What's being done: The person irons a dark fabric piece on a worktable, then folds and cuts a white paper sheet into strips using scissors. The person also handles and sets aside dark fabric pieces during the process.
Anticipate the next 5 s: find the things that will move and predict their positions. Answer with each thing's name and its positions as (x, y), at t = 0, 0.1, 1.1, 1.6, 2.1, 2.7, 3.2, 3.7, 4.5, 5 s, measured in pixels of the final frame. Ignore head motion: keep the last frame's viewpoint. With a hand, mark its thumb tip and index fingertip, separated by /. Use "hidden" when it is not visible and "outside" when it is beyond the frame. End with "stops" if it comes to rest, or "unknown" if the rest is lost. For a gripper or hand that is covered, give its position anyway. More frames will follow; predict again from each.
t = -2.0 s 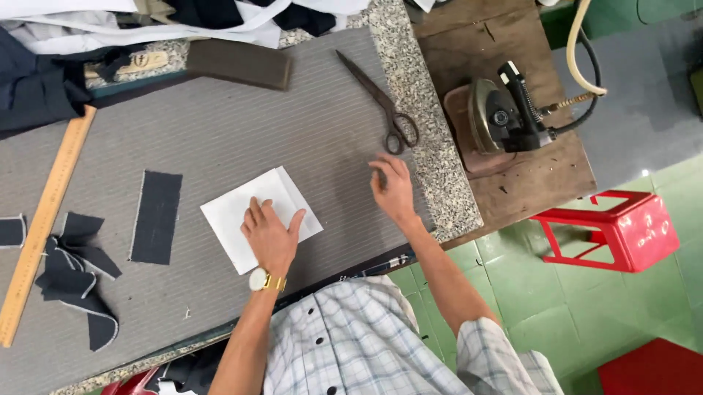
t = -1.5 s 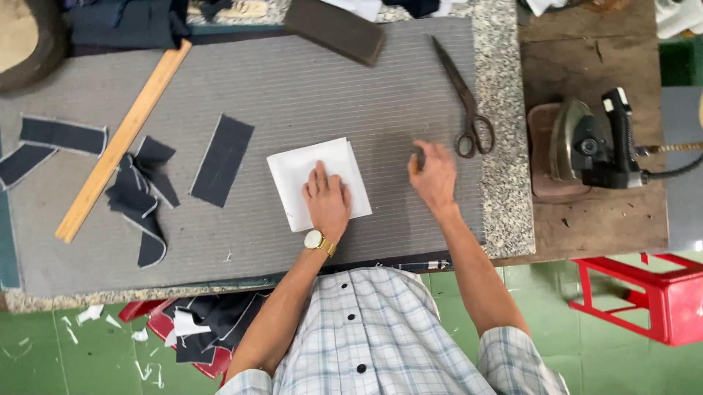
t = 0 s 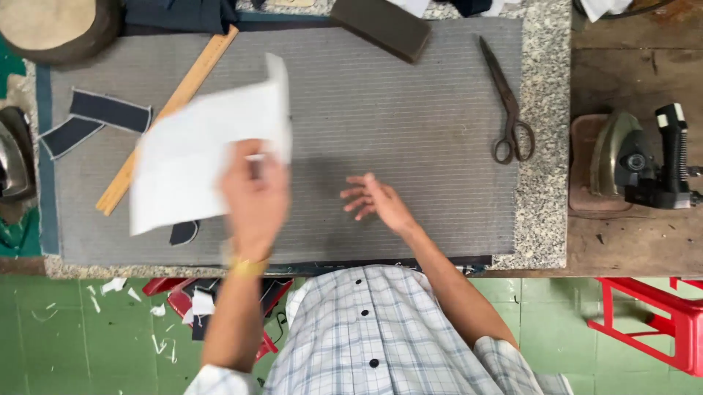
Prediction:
white paper sheet: (209, 154) (244, 161) (326, 143) (338, 152) (379, 148) (380, 142) (337, 158) (341, 165) stops
left hand: (265, 165)/(267, 152) (331, 157)/(330, 149) (319, 164)/(311, 156) (323, 165)/(325, 163) (323, 167)/(301, 155) (316, 167)/(303, 151) (276, 189)/(266, 174) (355, 173)/(346, 149) (359, 176)/(352, 143) (361, 178)/(354, 142)
right hand: (369, 174)/(348, 180) (396, 163)/(367, 172) (365, 171)/(382, 163) (370, 166)/(371, 163) (443, 166)/(451, 164) (454, 154)/(470, 143) (417, 162)/(429, 150) (387, 164)/(396, 142) (366, 177)/(378, 141) (366, 173)/(373, 137)

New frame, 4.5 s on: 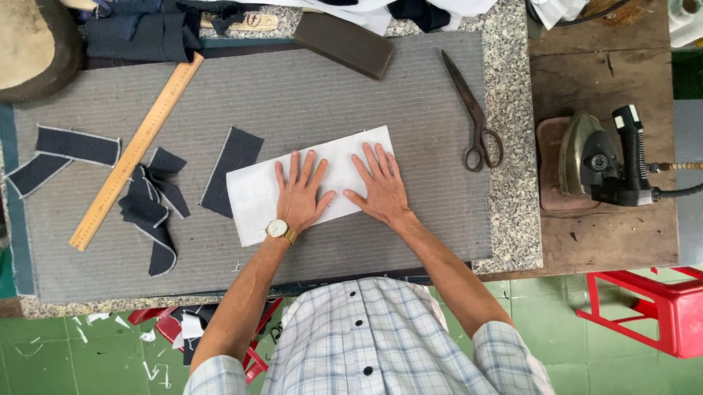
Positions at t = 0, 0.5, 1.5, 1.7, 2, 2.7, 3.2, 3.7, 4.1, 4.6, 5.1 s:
large dark tailor's scissors: (477, 116) (477, 116) (483, 129) (479, 141) (458, 225) (409, 251) (403, 239) stops
left hand: (336, 192)/(326, 160) (338, 194)/(329, 158) (340, 194)/(333, 163) (338, 194)/(332, 165) (339, 196)/(333, 167) (353, 193)/(350, 162) stops
right hand: (343, 193)/(353, 156) (343, 189)/(347, 153) (481, 165)/(479, 146) (478, 172)/(481, 154) (452, 257)/(452, 248) (410, 287)/(412, 271) (404, 273)/(408, 262) (401, 272)/(405, 261) (402, 272)/(408, 260) (403, 272)/(409, 261) (402, 273)/(404, 264)

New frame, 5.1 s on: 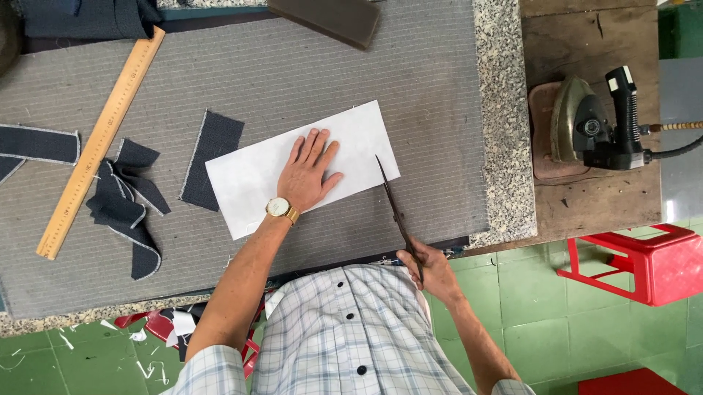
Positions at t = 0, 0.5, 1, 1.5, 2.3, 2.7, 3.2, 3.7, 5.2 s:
large dark tailor's scissors: (398, 218) (393, 207) (391, 202) (386, 191) (394, 194) (405, 248) (388, 238) (381, 225) (368, 191)
right hand: (400, 254)/(401, 244) (395, 238)/(398, 230) (393, 232)/(393, 225) (386, 221)/(387, 216) (397, 228)/(389, 227) (411, 278)/(401, 271) (391, 276)/(392, 263) (381, 257)/(386, 249) (368, 217)/(370, 217)

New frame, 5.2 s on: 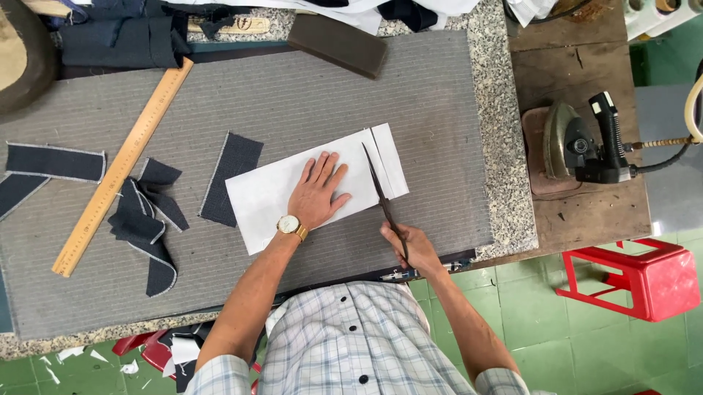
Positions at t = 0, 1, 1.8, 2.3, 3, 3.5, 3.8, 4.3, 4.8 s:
white paper sheet: (308, 191) (303, 189) (275, 202) (301, 199) (328, 188) (324, 177) (296, 162) outside hidden
large dark tailor's scissors: (383, 203) (451, 167) (455, 154) stops
left hand: (351, 196)/(347, 165) (271, 221)/(245, 212) (233, 235)/(227, 237) (284, 213)/(263, 214) (320, 228)/(311, 194) (308, 197)/(328, 200) (307, 170)/(317, 171) outside unknown
right hand: (383, 229)/(382, 230) (432, 198)/(444, 198) (445, 190)/(457, 171) (343, 208)/(347, 192) (327, 198)/(316, 188) (315, 197)/(325, 159) (302, 188)/(301, 137) (365, 199)/(372, 172) (414, 236)/(415, 225)

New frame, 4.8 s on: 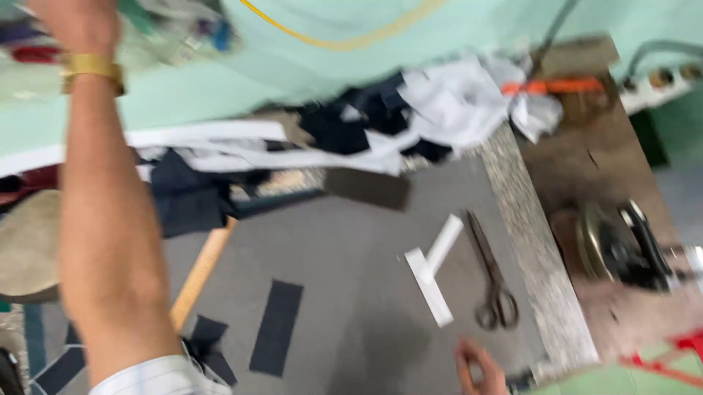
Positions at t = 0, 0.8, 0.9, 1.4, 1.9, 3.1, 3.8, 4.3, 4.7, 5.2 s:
large dark tailor's scissors: (492, 278) (497, 275) (501, 276) (519, 341) outside (484, 269) (478, 279) (479, 273) stops
folded white paper strip: (442, 247) (438, 233) (441, 234) (430, 348) (431, 360) (344, 240) stops
large white fabric scrap: (459, 112) (459, 112) (459, 112) (459, 112) (459, 112) (459, 112) (459, 112) (459, 112) (474, 102) (462, 102)
small white fabric scrap: (437, 88) (437, 88) (437, 88) (437, 88) (437, 88) (437, 88) (424, 74) (355, 99) stops
right hand: (461, 355)/(461, 343) (492, 312)/(496, 287) (494, 312)/(496, 284) (534, 356)/(503, 345) outside (480, 303)/(487, 277) (467, 312)/(482, 282) (469, 307)/(484, 278) (473, 305)/(485, 277) (472, 301)/(486, 274)

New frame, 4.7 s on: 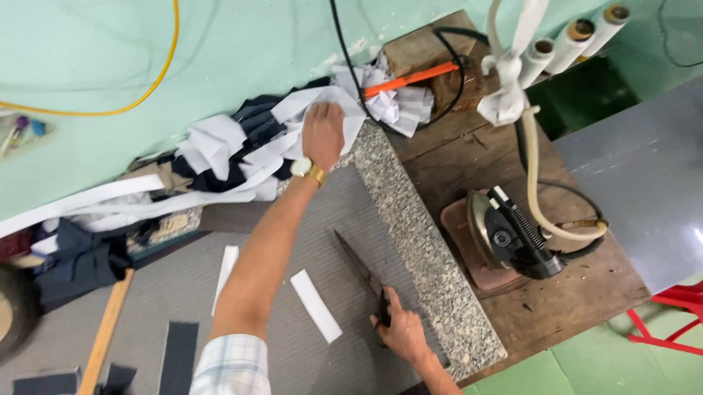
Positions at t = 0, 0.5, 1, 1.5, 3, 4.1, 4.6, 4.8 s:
large white fabric scrap: (324, 118) (323, 118) (254, 177) (262, 327) (225, 361) outside outside outside
left hand: (341, 118)/(337, 119) (348, 159)/(346, 138) (220, 173)/(221, 165) outside outside outside outside outside
right hand: (374, 318)/(386, 287) (372, 314)/(386, 283) (376, 302)/(389, 279) (387, 305)/(388, 274) (200, 322)/(202, 317) outside unknown

